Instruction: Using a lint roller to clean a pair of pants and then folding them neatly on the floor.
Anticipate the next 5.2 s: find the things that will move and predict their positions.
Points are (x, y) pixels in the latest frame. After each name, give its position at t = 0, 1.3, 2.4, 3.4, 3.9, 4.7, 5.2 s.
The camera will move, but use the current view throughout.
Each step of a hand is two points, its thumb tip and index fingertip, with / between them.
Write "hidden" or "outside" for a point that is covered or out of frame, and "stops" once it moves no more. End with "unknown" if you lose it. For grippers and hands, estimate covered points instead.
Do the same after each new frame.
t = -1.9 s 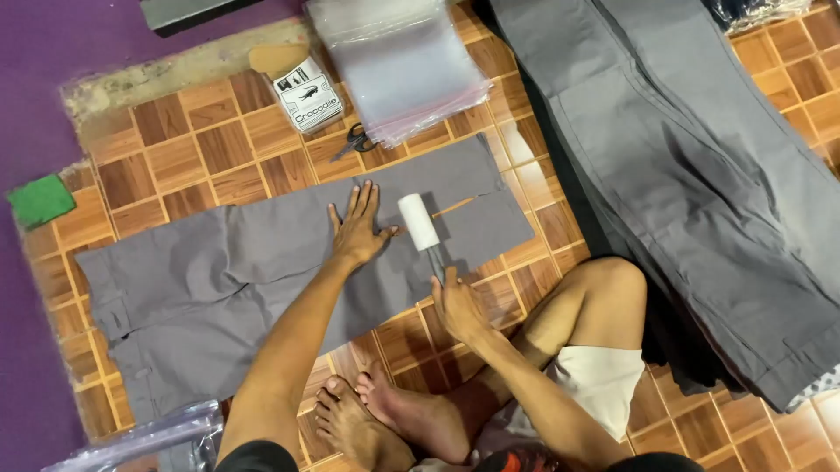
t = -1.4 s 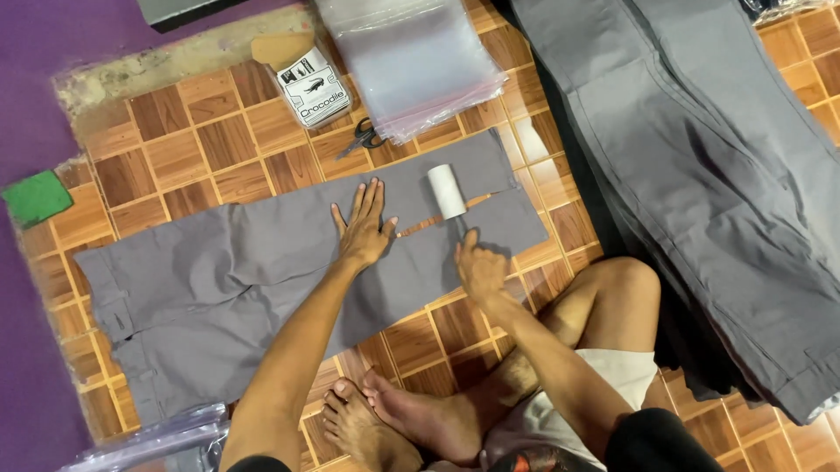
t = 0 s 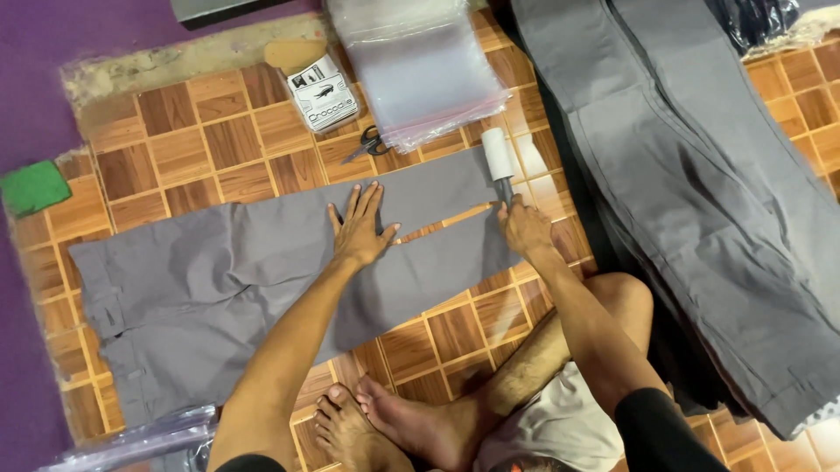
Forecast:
white lint roller with grey handle: (499, 163) (444, 265) (448, 277) (551, 237) (430, 271) (537, 218) (548, 207)
left hand: (396, 227)/(379, 189) (397, 310)/(392, 266) stops
right hand: (502, 204)/(516, 209) (454, 303)/(471, 299) (458, 320)/(473, 310) (535, 275)/(543, 285) (456, 312)/(463, 301) (541, 258)/(556, 255) (550, 246)/(557, 239)

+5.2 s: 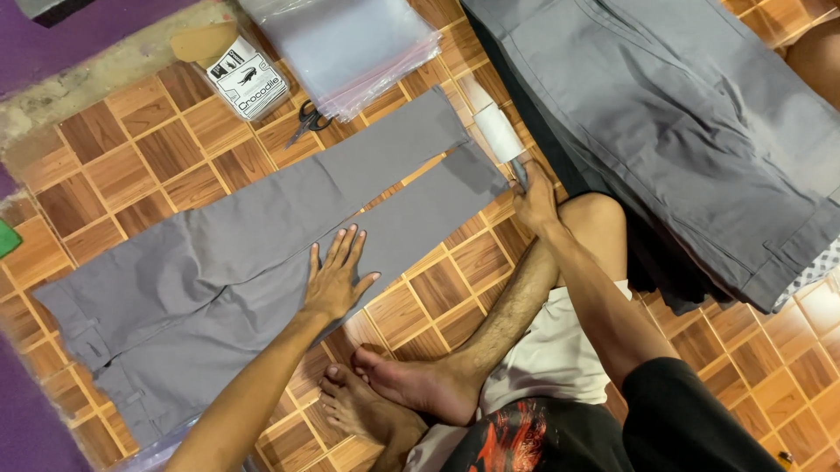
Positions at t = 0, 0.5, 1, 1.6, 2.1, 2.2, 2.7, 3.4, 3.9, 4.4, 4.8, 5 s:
white lint roller with grey handle: (503, 142) (498, 147) (512, 141) (529, 134) (525, 137) (518, 139) (501, 147) (492, 153) (507, 147) (514, 140) (511, 146) (501, 154)
right hand: (512, 181)/(518, 173) (508, 184)/(513, 182) (506, 185)/(514, 184) (526, 186)/(523, 184) (526, 189)/(520, 179) (520, 184)/(514, 179) (502, 187)/(515, 191) (500, 185)/(513, 190) (504, 186)/(519, 191) (513, 175)/(519, 181) (511, 177)/(517, 184) (504, 188)/(509, 197)

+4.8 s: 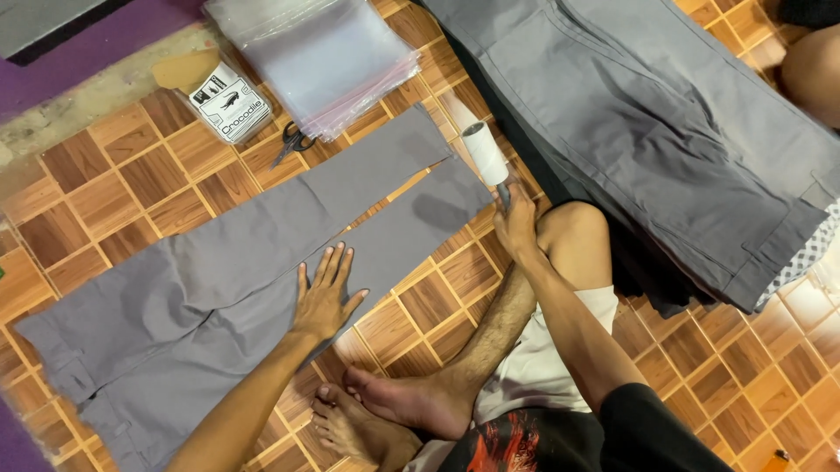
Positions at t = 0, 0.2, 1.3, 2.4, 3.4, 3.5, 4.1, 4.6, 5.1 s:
white lint roller with grey handle: (490, 161) (480, 169) (392, 241) (399, 249) (356, 235) (336, 242) (416, 157) (411, 129) (338, 150)
left hand: (363, 293)/(349, 253) (363, 292)/(348, 252) (377, 307)/(383, 307) outside (349, 336)/(322, 315) (349, 337)/(320, 315) (346, 345)/(319, 321) stops
right hand: (492, 191)/(498, 198) (485, 202)/(490, 210) (390, 297)/(407, 300) (424, 279)/(436, 259) (377, 277)/(391, 266) (358, 281)/(373, 271) (426, 188)/(445, 195) (419, 168)/(436, 175) (352, 183)/(372, 187)

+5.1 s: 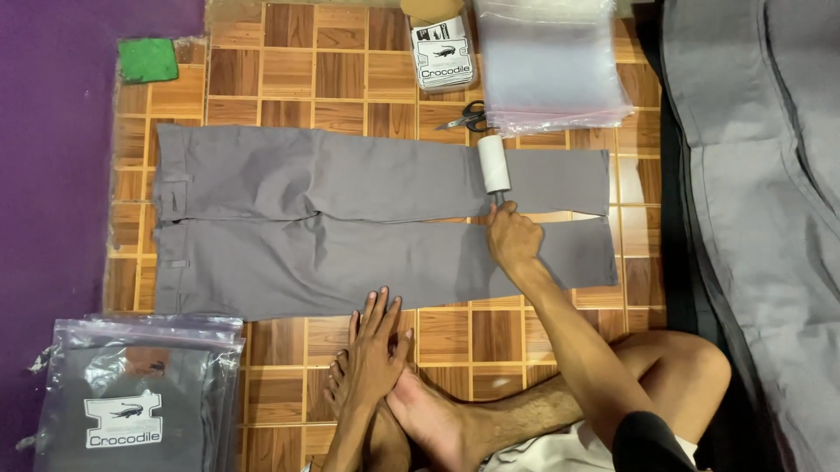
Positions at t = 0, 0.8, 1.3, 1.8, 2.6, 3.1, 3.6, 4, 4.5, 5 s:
white lint roller with grey handle: (495, 172) (587, 158) (440, 98) (414, 100) (424, 109) stops
grey pants: (364, 220) (364, 220) (364, 220) (364, 220) (364, 220) (369, 217) (432, 234) (519, 236) (482, 226) (480, 241)
left hand: (406, 336)/(398, 299) (405, 334)/(396, 299) (409, 335)/(399, 298) (407, 336)/(397, 300) (411, 334)/(401, 301) (414, 336)/(405, 299) (365, 319)/(346, 288) (428, 339)/(420, 304) (331, 317)/(283, 302) (334, 342)/(301, 292)
right hand: (496, 204)/(509, 218) (591, 216)/(607, 207) (454, 104)/(459, 93) (411, 70)/(425, 75) (607, 192)/(631, 203) (600, 205)/(613, 211) (697, 206)/(717, 204) (801, 204)/outside (546, 308)/(565, 278) (548, 309)/(557, 303)

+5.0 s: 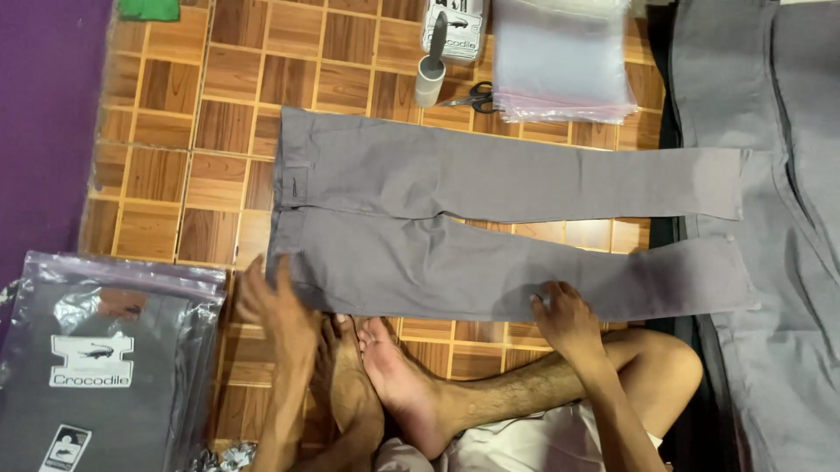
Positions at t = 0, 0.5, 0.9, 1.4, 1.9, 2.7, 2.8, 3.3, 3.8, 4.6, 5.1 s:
grey pants: (475, 228) (461, 234) (468, 237) (460, 248) (460, 247) (465, 252) (466, 248) (470, 261) (462, 248) stops
left hand: (319, 312)/(290, 258) (430, 330)/(440, 294) (437, 321)/(443, 297) (452, 206)/(457, 174) (437, 246)/(458, 237) (428, 232)/(435, 230) (429, 231)/(429, 227) (427, 254)/(438, 254) (425, 257)/(427, 247) (434, 255)/(435, 235) (429, 244)/(428, 237)
right hand: (535, 301)/(545, 296) (459, 299)/(468, 261) (487, 273)/(496, 236) (456, 296)/(466, 251) (462, 300)/(463, 263) (543, 267)/(547, 269) (548, 264)/(552, 268) (541, 268)/(558, 245) (536, 266)/(539, 221) (537, 251)/(538, 222) (537, 251)/(537, 226)

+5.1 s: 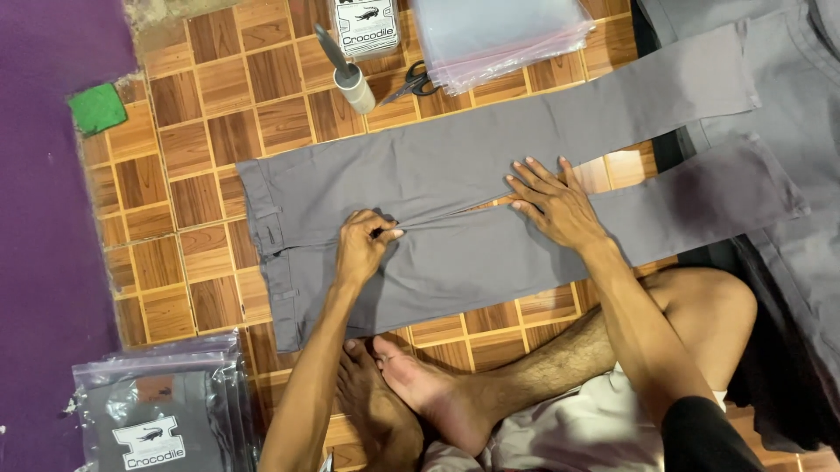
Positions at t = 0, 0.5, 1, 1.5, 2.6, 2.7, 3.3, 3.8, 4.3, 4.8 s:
white lint roller with grey handle: (349, 81) (349, 81) (349, 81) (349, 81) (349, 81) (349, 81) (384, 147) (407, 190) (434, 176) (558, 126)
left hand: (400, 234)/(395, 229) (361, 244)/(356, 222) (353, 250)/(337, 220) (400, 230)/(394, 204) (401, 222)/(396, 215) (401, 220)/(396, 213) (401, 223)/(402, 211) (410, 224)/(408, 214) (406, 224)/(419, 216) (409, 224)/(419, 214)
right hand: (516, 207)/(510, 181) (439, 230)/(436, 207) (394, 223)/(390, 213) (424, 239)/(423, 209) (486, 254)/(514, 212) (482, 238)/(504, 198) (359, 74)/(352, 67) (433, 237)/(434, 214) (454, 230)/(459, 204) (566, 180)/(573, 164)

